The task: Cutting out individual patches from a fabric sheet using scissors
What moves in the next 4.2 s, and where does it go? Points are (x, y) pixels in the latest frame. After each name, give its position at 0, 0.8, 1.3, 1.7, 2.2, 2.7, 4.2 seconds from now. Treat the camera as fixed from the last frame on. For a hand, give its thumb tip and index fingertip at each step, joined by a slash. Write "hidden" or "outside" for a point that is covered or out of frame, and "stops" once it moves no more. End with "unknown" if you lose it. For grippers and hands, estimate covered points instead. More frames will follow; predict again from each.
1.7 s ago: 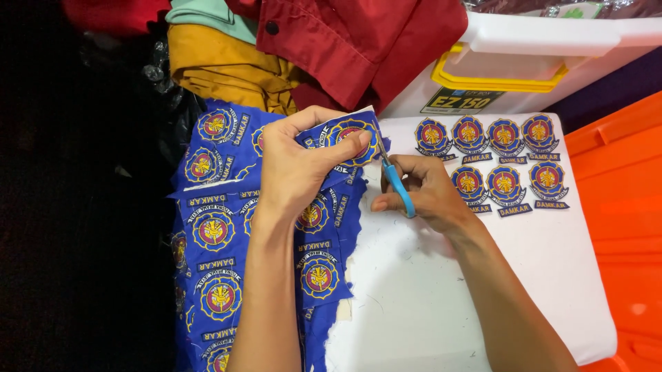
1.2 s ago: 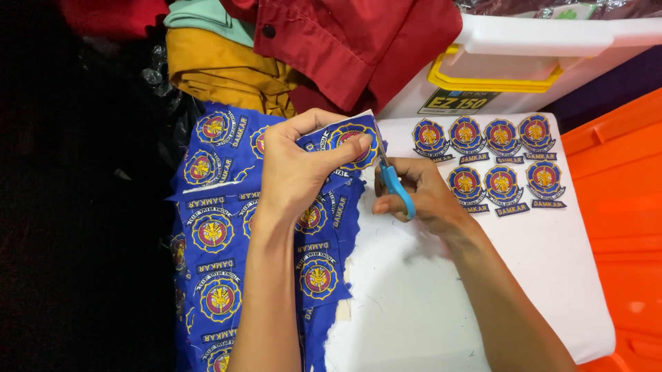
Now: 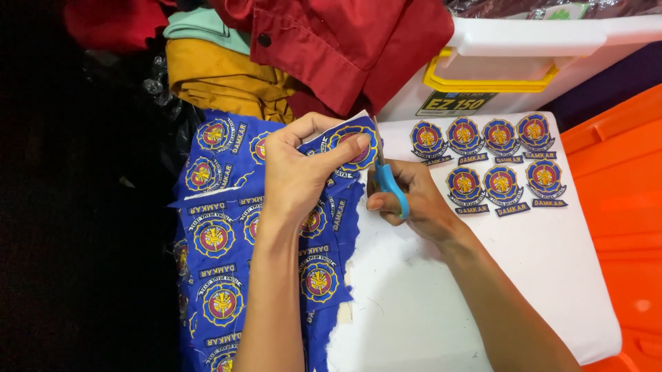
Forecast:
blue-handled scissors: (385, 177) (384, 175) (383, 175) (385, 173) (386, 171) (386, 171) (395, 168)
left hand: (369, 139)/(356, 125) (368, 138)/(355, 127) (372, 131)/(360, 128) (373, 131)/(363, 125) (372, 129)/(363, 122) (374, 132)/(364, 124) (358, 135)/(343, 108)

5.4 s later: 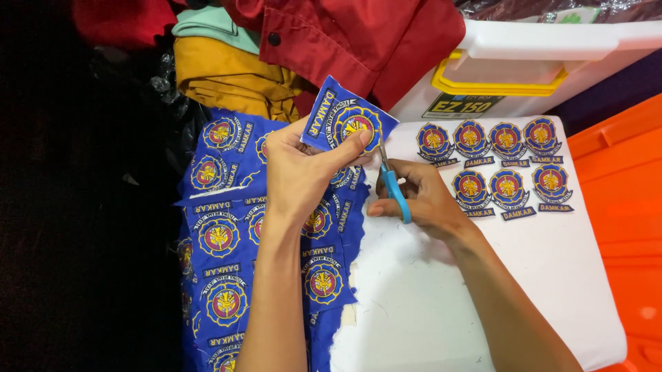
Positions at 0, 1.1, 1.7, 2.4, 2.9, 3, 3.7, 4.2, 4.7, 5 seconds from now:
blue fabric piece with one DAMKAR emblem: (349, 122) (347, 123) (346, 124) (344, 124) (347, 124) (347, 125) (348, 132) (346, 134) (353, 135) (354, 134)
left hand: (372, 135)/(360, 126) (369, 135)/(357, 129) (369, 135)/(358, 125) (370, 136)/(358, 123) (374, 137)/(361, 127) (373, 137)/(361, 126) (374, 146)/(355, 131) (374, 147)/(355, 132) (386, 149)/(364, 132) (388, 148)/(367, 132)

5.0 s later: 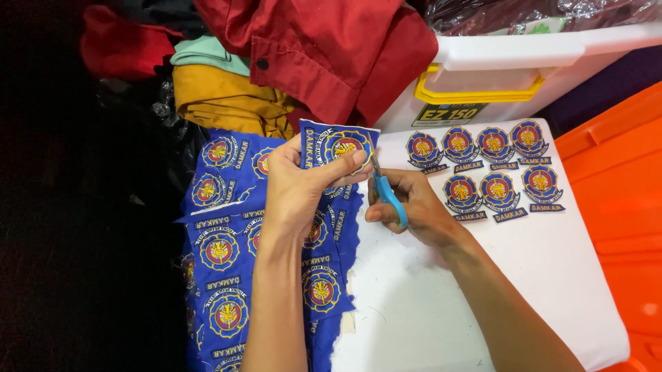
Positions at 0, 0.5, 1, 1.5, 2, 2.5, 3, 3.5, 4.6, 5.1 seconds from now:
blue fabric piece with one DAMKAR emblem: (338, 148) (340, 144) (345, 142) (349, 141) (349, 143) (350, 141) (350, 143) (348, 146) (331, 151) (326, 153)
left hand: (370, 159)/(351, 145) (359, 146)/(347, 149) (369, 136)/(357, 144) (373, 137)/(363, 144) (375, 138)/(366, 143) (378, 138)/(369, 143) (378, 138)/(369, 144) (377, 141)/(365, 147) (360, 155)/(349, 157) (355, 158)/(344, 161)
right hand: (362, 210)/(375, 202) (363, 209)/(375, 200) (365, 201)/(374, 195) (368, 200)/(378, 196) (367, 201)/(379, 195) (364, 194)/(377, 191) (365, 196)/(378, 192) (368, 202)/(381, 195) (363, 216)/(383, 206) (362, 221)/(385, 210)

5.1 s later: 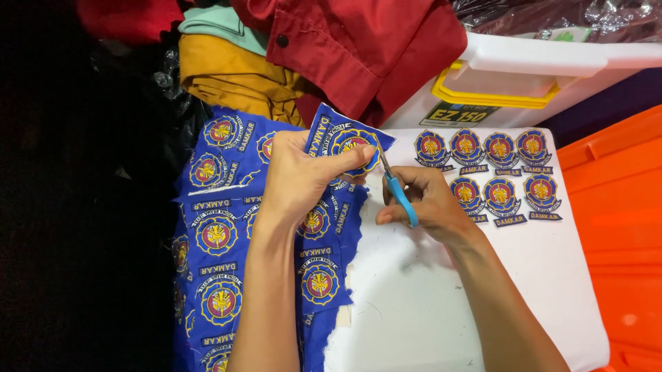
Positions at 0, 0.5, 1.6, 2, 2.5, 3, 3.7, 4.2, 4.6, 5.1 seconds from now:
blue fabric piece with one DAMKAR emblem: (346, 141) (348, 143) (349, 144) (348, 143) (349, 143) (355, 147) (358, 148) (361, 149) (362, 149) (366, 147)
left hand: (377, 149)/(364, 151) (376, 154)/(363, 153) (378, 155)/(365, 153) (375, 157)/(363, 155) (374, 157)/(363, 156) (382, 155)/(372, 151) (389, 157)/(379, 156) (392, 143)/(377, 151) (394, 144)/(377, 151) (395, 137)/(379, 145)
right hand: (372, 214)/(394, 206) (372, 215)/(396, 206) (378, 221)/(392, 207) (376, 219)/(395, 208) (374, 218)/(400, 209) (382, 214)/(395, 208) (377, 217)/(385, 202) (381, 214)/(392, 203) (380, 212)/(391, 198) (380, 203)/(389, 196)

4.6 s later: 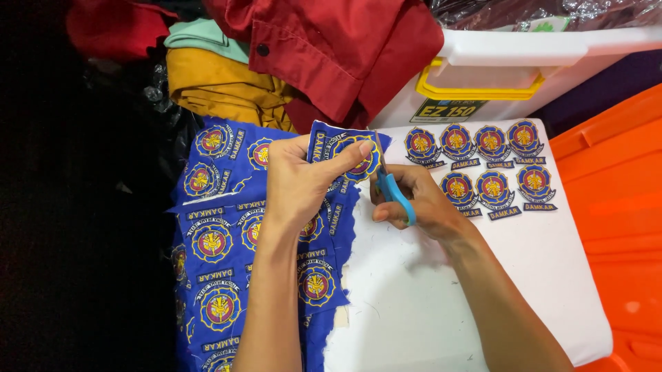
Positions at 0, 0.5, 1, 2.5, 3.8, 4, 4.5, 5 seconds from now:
blue fabric piece with one DAMKAR emblem: (344, 151) (348, 149) (347, 149) (342, 153) (331, 161) (330, 162) (335, 148) (334, 139)
left hand: (375, 144)/(360, 153) (375, 138)/(361, 147) (375, 138)/(362, 149) (366, 144)/(351, 155) (350, 163)/(338, 164) (351, 166)/(340, 166) (362, 158)/(348, 144) (363, 150)/(347, 130)
right hand: (367, 212)/(379, 198) (367, 203)/(377, 195) (366, 202)/(376, 196) (363, 207)/(380, 202) (366, 224)/(386, 211) (367, 225)/(386, 212) (365, 213)/(387, 203) (365, 209)/(384, 201)

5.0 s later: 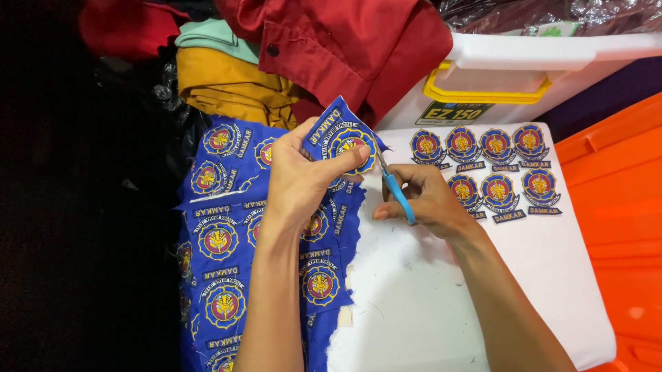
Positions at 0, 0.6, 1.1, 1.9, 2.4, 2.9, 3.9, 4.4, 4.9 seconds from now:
left hand: (371, 151)/(355, 131) (362, 155)/(348, 135) (365, 158)/(351, 139) (366, 157)/(351, 138) (369, 152)/(353, 138) (371, 152)/(353, 141) (373, 147)/(353, 137) (374, 150)/(354, 139) (377, 149)/(358, 146)

